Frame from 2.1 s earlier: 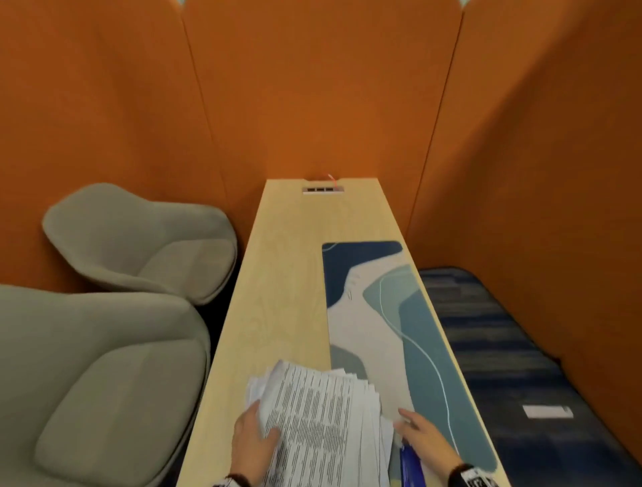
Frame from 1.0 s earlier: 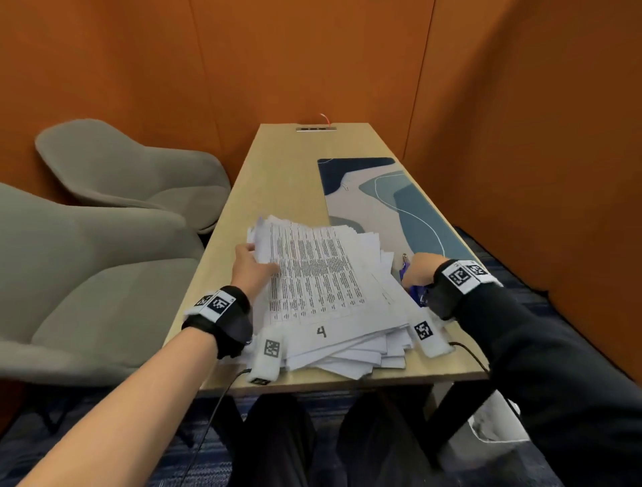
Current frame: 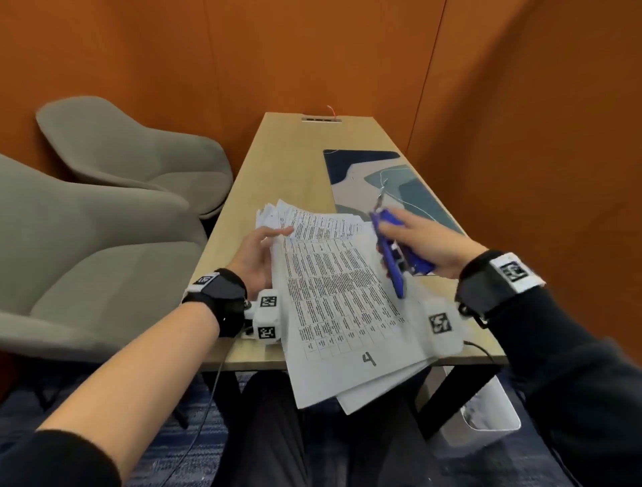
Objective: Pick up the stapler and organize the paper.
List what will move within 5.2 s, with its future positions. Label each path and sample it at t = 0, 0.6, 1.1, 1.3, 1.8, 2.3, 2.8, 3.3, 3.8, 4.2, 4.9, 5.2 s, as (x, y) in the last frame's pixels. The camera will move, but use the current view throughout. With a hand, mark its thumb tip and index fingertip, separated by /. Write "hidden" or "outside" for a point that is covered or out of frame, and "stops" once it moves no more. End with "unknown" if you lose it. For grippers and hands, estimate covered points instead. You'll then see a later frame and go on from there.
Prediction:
blue stapler: (395, 249) (365, 285) (365, 283) (369, 284) (362, 285) (373, 291) (376, 293) (373, 292) (384, 294) (378, 294) (367, 290) (342, 266)
printed paper set marked 4: (341, 311) (350, 328) (350, 330) (352, 330) (350, 326) (353, 332) (355, 336) (360, 338) (363, 340) stops
left hand: (285, 234)/(296, 231) (307, 259)/(298, 246) (311, 263)/(303, 245) (311, 263)/(304, 246) (311, 265)/(309, 247) (314, 258)/(314, 260) (314, 263)/(314, 261) (320, 266)/(319, 261) (321, 271)/(321, 260) (321, 271)/(322, 263) (323, 257)/(320, 268) (324, 259)/(315, 266)
right hand: (378, 225)/(372, 214) (339, 276)/(324, 260) (338, 272)/(323, 258) (341, 272)/(325, 258) (336, 273)/(320, 256) (343, 278)/(326, 262) (344, 278)/(328, 264) (340, 275)/(324, 260) (352, 282)/(332, 267) (349, 279)/(330, 262) (331, 284)/(315, 257) (345, 267)/(317, 252)

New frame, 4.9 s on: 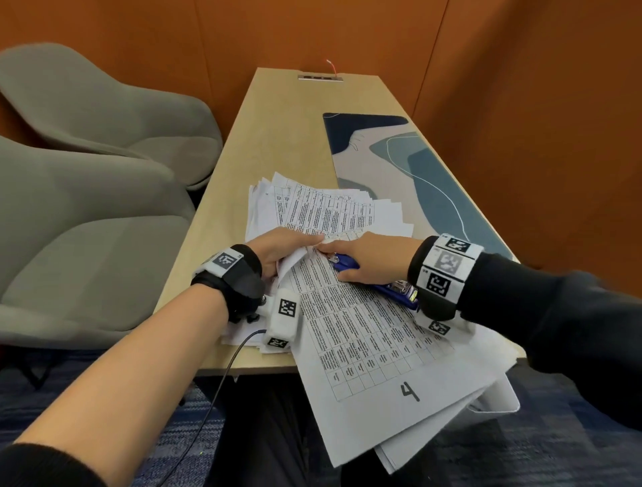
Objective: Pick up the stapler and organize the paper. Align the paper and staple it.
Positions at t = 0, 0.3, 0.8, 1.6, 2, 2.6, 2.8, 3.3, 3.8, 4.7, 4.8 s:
blue stapler: (373, 278) (347, 250) (403, 278) (390, 269) (381, 241) outside (634, 346) (568, 287) (513, 275) outside outside
printed paper set marked 4: (369, 333) (371, 336) (372, 330) (372, 332) (384, 335) (398, 280) (400, 281) (406, 272) (360, 264) (496, 192) (510, 176)
left hand: (325, 242)/(321, 254) (326, 244)/(316, 251) (334, 251)/(323, 251) (333, 255)/(328, 253) (343, 239)/(335, 242) (349, 211)/(321, 228) (330, 244)/(318, 255) (357, 237)/(353, 225) (316, 217)/(317, 212) (439, 113)/(440, 127) (450, 87)/(451, 103)
right hand: (334, 275)/(316, 243) (351, 256)/(318, 238) (362, 274)/(341, 246) (347, 263)/(333, 250) (368, 246)/(338, 227) (586, 308)/(576, 282) (591, 345)/(576, 320) (493, 269)/(502, 266) (468, 260)/(483, 259) (533, 186)/(542, 157) (560, 162)/(567, 145)

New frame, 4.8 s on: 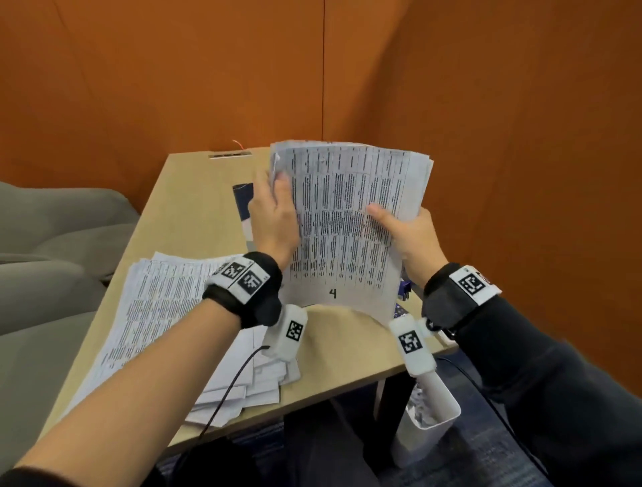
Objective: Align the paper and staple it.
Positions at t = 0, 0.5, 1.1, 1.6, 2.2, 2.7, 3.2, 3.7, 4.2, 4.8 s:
blue stapler: (402, 299) (402, 299) (402, 299) (398, 292) (395, 287) (434, 117) (383, 126) (378, 132) (438, 125) (348, 253)
printed paper set marked 4: (343, 223) (354, 223) (363, 201) (351, 249) (334, 282) (383, 272) (401, 290) (400, 285) (374, 270) (317, 276)
left hand: (277, 171)/(285, 180) (284, 179)/(291, 162) (272, 156)/(287, 164) (276, 192)/(281, 212) (284, 221)/(284, 240) (334, 208)/(321, 178) (355, 205)/(336, 174) (357, 204)/(339, 173) (329, 252)/(334, 252) (196, 268)/(154, 270)
right hand: (373, 207)/(376, 194) (388, 185)/(418, 147) (400, 169)/(389, 168) (390, 217)/(393, 241) (387, 278)/(397, 275) (398, 126)/(404, 129) (353, 135)/(364, 160) (352, 139)/(363, 167) (412, 123)/(411, 129) (350, 233)/(344, 242)

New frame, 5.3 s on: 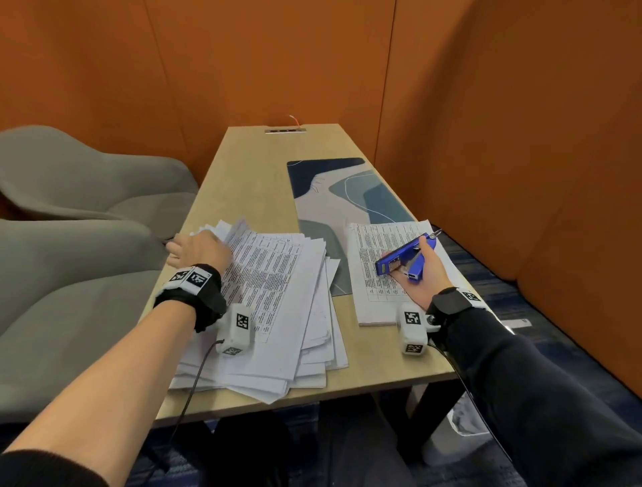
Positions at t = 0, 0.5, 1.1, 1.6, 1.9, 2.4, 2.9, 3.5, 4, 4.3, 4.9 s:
blue stapler: (407, 255) (456, 224) (382, 302) (384, 310) (386, 308) (376, 308) (376, 307) (372, 293) (408, 315) (401, 315) (385, 312)
printed paper set: (256, 296) (327, 300) (354, 350) (357, 359) (357, 358) (360, 357) (364, 370) (380, 380) (379, 378) stops
left hand: (220, 251)/(218, 249) (276, 235)/(268, 237) (327, 261)/(333, 259) (324, 277)/(330, 266) (327, 278)/(331, 266) (330, 282)/(331, 267) (328, 267)/(332, 267) (330, 284)/(336, 283) (332, 284)/(336, 282) (337, 294)/(339, 286) (334, 290)/(336, 286)
right hand: (419, 239)/(400, 238) (461, 199)/(434, 207) (362, 290)/(351, 269) (362, 298)/(348, 280) (367, 298)/(351, 283) (350, 293)/(337, 270) (343, 287)/(329, 275) (358, 303)/(327, 279) (374, 298)/(355, 284) (366, 301)/(349, 287) (351, 293)/(337, 281)

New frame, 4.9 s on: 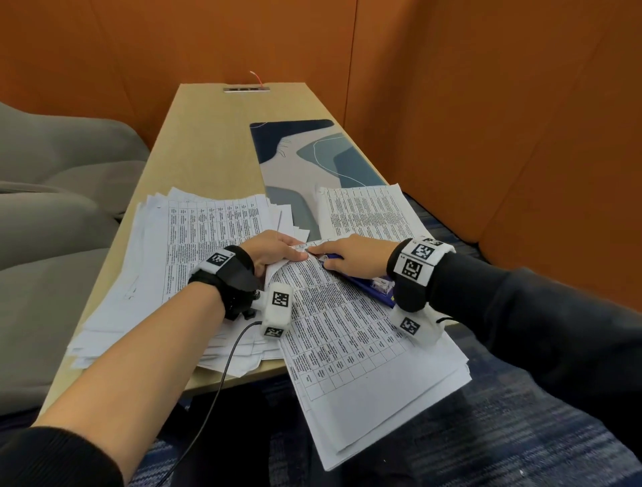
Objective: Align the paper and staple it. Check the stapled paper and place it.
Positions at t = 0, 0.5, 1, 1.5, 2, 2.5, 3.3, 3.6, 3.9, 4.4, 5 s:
blue stapler: (359, 278) (357, 279) (445, 282) (525, 284) (518, 288) (421, 296) (415, 290) (415, 290) (416, 292) (510, 148) outside
printed paper set: (351, 341) (357, 345) (354, 329) (349, 307) (347, 269) (344, 103) (386, 169) (374, 172) (366, 172) (370, 173) (435, 187)
left hand: (306, 259)/(308, 254) (310, 246)/(308, 254) (313, 234)/(310, 239) (293, 255)/(298, 244) (316, 230)/(318, 223) (282, 61)/(287, 77) (324, 133)/(334, 143) (319, 137)/(332, 141) (309, 120)/(312, 145) (332, 112)/(330, 140) (420, 100)/(409, 133)
right hand: (324, 261)/(309, 249) (320, 263)/(304, 253) (331, 247)/(308, 234) (498, 279)/(490, 272) (501, 284)/(492, 274) (393, 297)/(386, 283) (432, 156)/(435, 144) (411, 189)/(413, 180) (416, 311)/(426, 293) (470, 183)/(491, 165) outside

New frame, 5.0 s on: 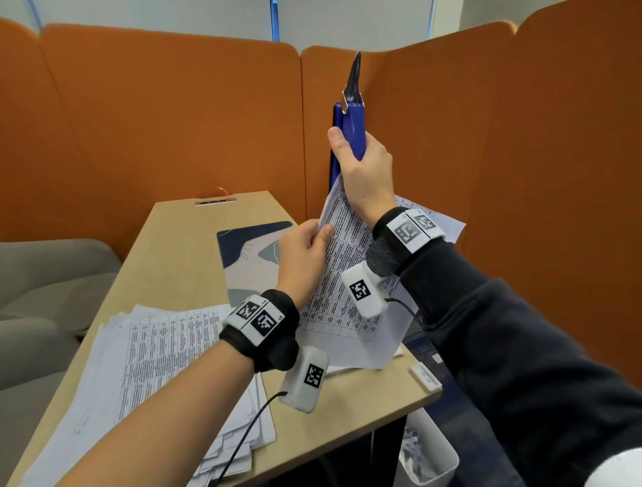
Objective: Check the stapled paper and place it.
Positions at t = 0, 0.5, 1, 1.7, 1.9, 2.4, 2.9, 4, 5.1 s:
blue stapler: (348, 136) (349, 143) (363, 216) (343, 307) stops
printed paper set: (361, 281) (360, 294) (320, 316) (298, 333) stops
printed paper set: (166, 362) (166, 362) (166, 362) (166, 362) (166, 362) (166, 362) (164, 391) (161, 379) (214, 362)
left hand: (329, 224)/(326, 247) (342, 252)/(342, 246) (278, 285)/(269, 269) (153, 346)/(114, 344) (155, 348)/(106, 356) (156, 343)/(108, 361) (123, 352)/(113, 348) (123, 286)/(124, 274) (205, 266)/(196, 265)
right hand: (333, 128)/(341, 155) (337, 134)/(344, 167) (362, 193)/(356, 212) (353, 288)/(341, 292) (352, 288)/(341, 293) (353, 290)/(343, 295) (351, 289)/(344, 295) (353, 289)/(343, 293) (346, 286)/(335, 292)

